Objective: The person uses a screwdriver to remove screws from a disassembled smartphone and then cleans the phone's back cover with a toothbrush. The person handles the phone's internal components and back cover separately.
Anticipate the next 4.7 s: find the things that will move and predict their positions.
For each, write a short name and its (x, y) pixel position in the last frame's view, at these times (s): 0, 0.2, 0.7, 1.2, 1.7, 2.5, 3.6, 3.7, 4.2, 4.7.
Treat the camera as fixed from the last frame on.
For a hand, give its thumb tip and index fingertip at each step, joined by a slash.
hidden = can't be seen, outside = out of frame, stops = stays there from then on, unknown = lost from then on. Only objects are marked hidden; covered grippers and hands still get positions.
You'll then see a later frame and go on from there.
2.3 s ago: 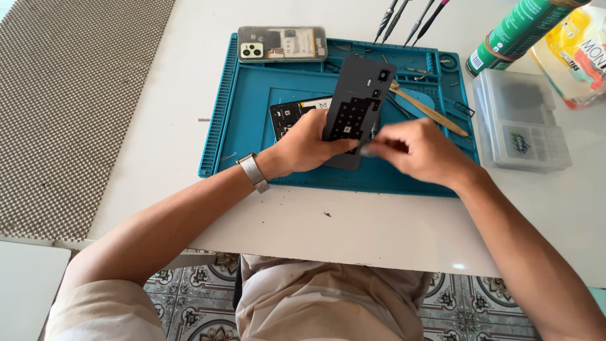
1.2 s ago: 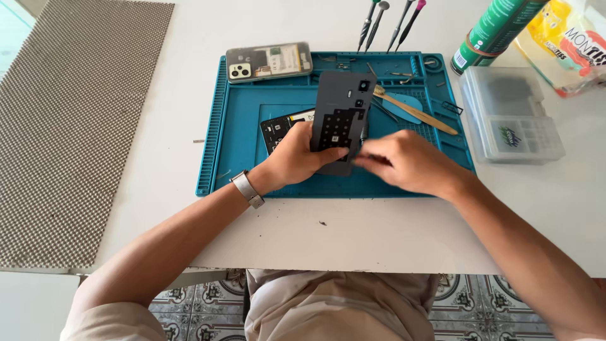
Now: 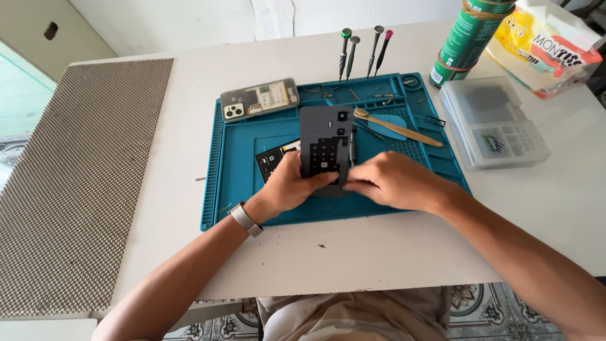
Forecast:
dark phone back cover: (326, 150) (324, 149) (297, 133) (264, 144) (262, 145) (310, 145) (287, 188) (289, 189) stops
small flat metal scraper blade: (346, 184) (344, 171) (364, 148) (335, 209) (338, 200) (335, 172) (346, 159) (344, 164) (337, 175) (336, 189)
left hand: (335, 177)/(332, 171) (334, 177)/(332, 171) (315, 159)/(319, 147) (261, 135)/(291, 170) (229, 129)/(292, 168) (296, 140)/(315, 136) (296, 179)/(304, 168) (301, 182)/(301, 167) (317, 198)/(298, 174) (317, 195)/(299, 174)
right hand: (350, 188)/(348, 182) (349, 183)/(353, 178) (372, 144)/(371, 149) (342, 207)/(345, 200) (344, 197)/(348, 192) (343, 168)/(350, 172) (351, 157)/(349, 161) (349, 160)/(351, 165) (336, 177)/(345, 177) (332, 188)/(345, 185)

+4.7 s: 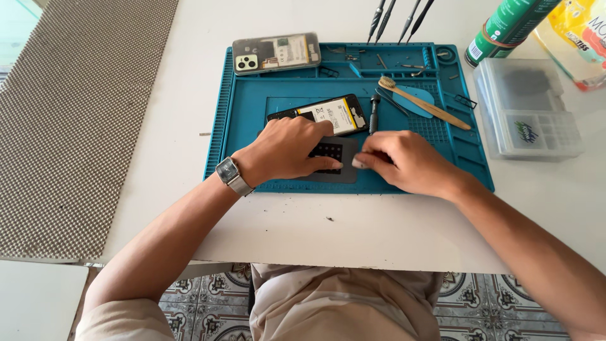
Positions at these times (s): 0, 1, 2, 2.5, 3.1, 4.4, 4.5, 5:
dark phone back cover: (309, 160) (308, 161) (308, 161) (309, 161) (314, 157) (303, 138) (295, 168) (300, 180)
small flat metal scraper blade: (359, 163) (359, 164) (356, 172) (356, 180) (354, 175) (383, 122) (373, 131) (350, 156)
left hand: (337, 166)/(319, 141) (337, 168)/(320, 141) (337, 168)/(319, 143) (338, 168)/(320, 142) (340, 159)/(323, 135) (317, 111)/(325, 100) (327, 134)/(322, 132) (340, 152)/(318, 143)
right hand: (356, 161)/(369, 159) (356, 164)/(366, 164) (353, 176)/(364, 175) (353, 178)/(362, 176) (352, 171)/(364, 172) (384, 122)/(385, 114) (376, 128)/(377, 123) (349, 158)/(357, 154)

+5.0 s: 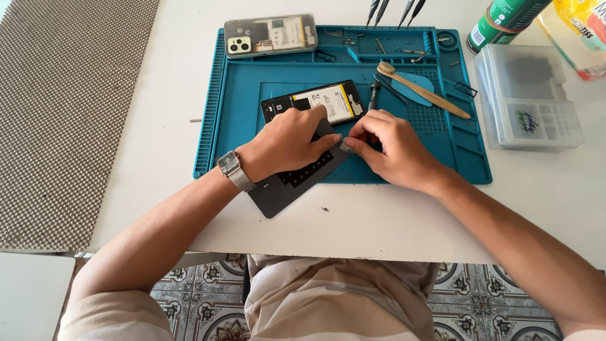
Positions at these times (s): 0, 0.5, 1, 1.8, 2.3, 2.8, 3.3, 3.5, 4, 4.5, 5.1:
dark phone back cover: (294, 169) (294, 169) (296, 167) (319, 165) (325, 164) stops
small flat metal scraper blade: (347, 145) (347, 145) (348, 150) (358, 134) (362, 127) (365, 126) (362, 141) (363, 137) stops
left hand: (336, 140)/(314, 130) (336, 137)/(319, 127) (337, 136)/(322, 126) (345, 128)/(342, 124) (348, 130)/(354, 135) (346, 129)/(352, 135) (347, 130)/(346, 135) stops
right hand: (346, 147)/(354, 142) (348, 145)/(352, 141) (343, 151)/(351, 145) (357, 130)/(363, 127) (360, 124)/(370, 123) (364, 125)/(370, 125) (362, 136)/(366, 135) stops

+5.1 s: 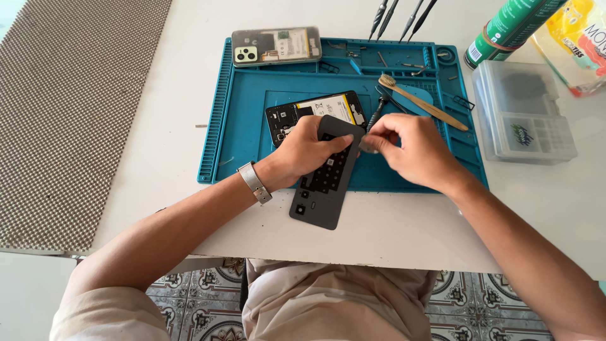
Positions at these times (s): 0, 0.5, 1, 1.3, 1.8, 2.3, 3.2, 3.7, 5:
dark phone back cover: (328, 171) (327, 172) (328, 172) (328, 171) (328, 170) (327, 163) (339, 162) (336, 164) (333, 159)
small flat metal scraper blade: (366, 146) (366, 150) (362, 157) (363, 157) (363, 151) (361, 149) (376, 121) (375, 126) (357, 167)
left hand: (351, 141)/(349, 146) (352, 142)/(349, 145) (351, 141)/(347, 144) (349, 139)/(345, 144) (350, 139)/(347, 144) (349, 127)/(349, 130) (355, 133)/(361, 133) (356, 136)/(359, 137) (351, 132)/(350, 134)
right hand: (365, 143)/(370, 142) (366, 143)/(372, 141) (360, 149)/(368, 145) (359, 151)/(366, 146) (361, 147)/(368, 142) (362, 146)/(368, 142) (374, 121)/(386, 132) (372, 128)/(386, 141) (357, 169)/(369, 170)

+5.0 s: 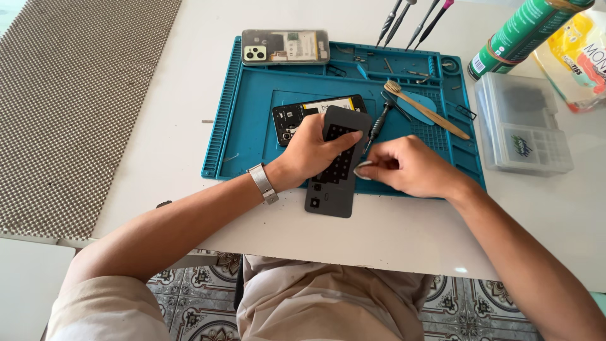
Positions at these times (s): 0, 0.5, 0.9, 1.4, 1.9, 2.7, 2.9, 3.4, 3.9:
dark phone back cover: (338, 161) (338, 159) (337, 158) (342, 136) (338, 130) stops
small flat metal scraper blade: (361, 170) (360, 169) (358, 179) (351, 163) (351, 157) (355, 163) (355, 160) (351, 169) hidden
left hand: (357, 135)/(356, 137) (357, 133)/(355, 136) (354, 130)/(351, 133) (360, 124)/(361, 107) (357, 121)/(367, 128) (358, 119)/(366, 128) (358, 120)/(366, 128) (354, 116)/(366, 124) (344, 111)/(365, 115)
right hand: (361, 172)/(373, 174) (359, 171)/(377, 175) (358, 180)/(367, 181) (355, 168)/(361, 166) (357, 166)/(360, 162) (357, 170)/(360, 163) (358, 171)/(362, 163) (356, 175)/(365, 171) (353, 179)/(363, 177)

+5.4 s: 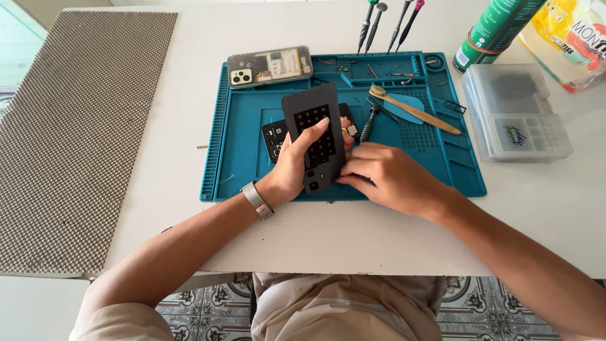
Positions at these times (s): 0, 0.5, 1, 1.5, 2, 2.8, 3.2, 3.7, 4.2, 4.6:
dark phone back cover: (315, 138) (313, 139) (314, 137) (316, 137) (317, 139) (317, 137) (318, 137) (304, 122) (263, 100) (265, 102)
small flat metal scraper blade: (337, 178) (333, 176) (330, 175) hidden hidden hidden hidden (355, 154) (339, 169) (337, 187)
left hand: (322, 121)/(345, 123) (321, 122)/(344, 124) (321, 122)/(345, 124) (284, 106)/(347, 122) (276, 103)/(348, 125) (278, 103)/(347, 122) (279, 102)/(346, 123) (261, 95)/(332, 105) (212, 82)/(293, 72) (202, 83)/(290, 69)
right hand: (344, 184)/(348, 175) (339, 184)/(340, 175) (338, 184)/(339, 175) (329, 191)/(329, 183) (326, 198)/(326, 190) (316, 199)/(317, 189) (315, 199)/(318, 191) (361, 152)/(366, 155) (343, 174)/(348, 171) (340, 189)/(344, 187)

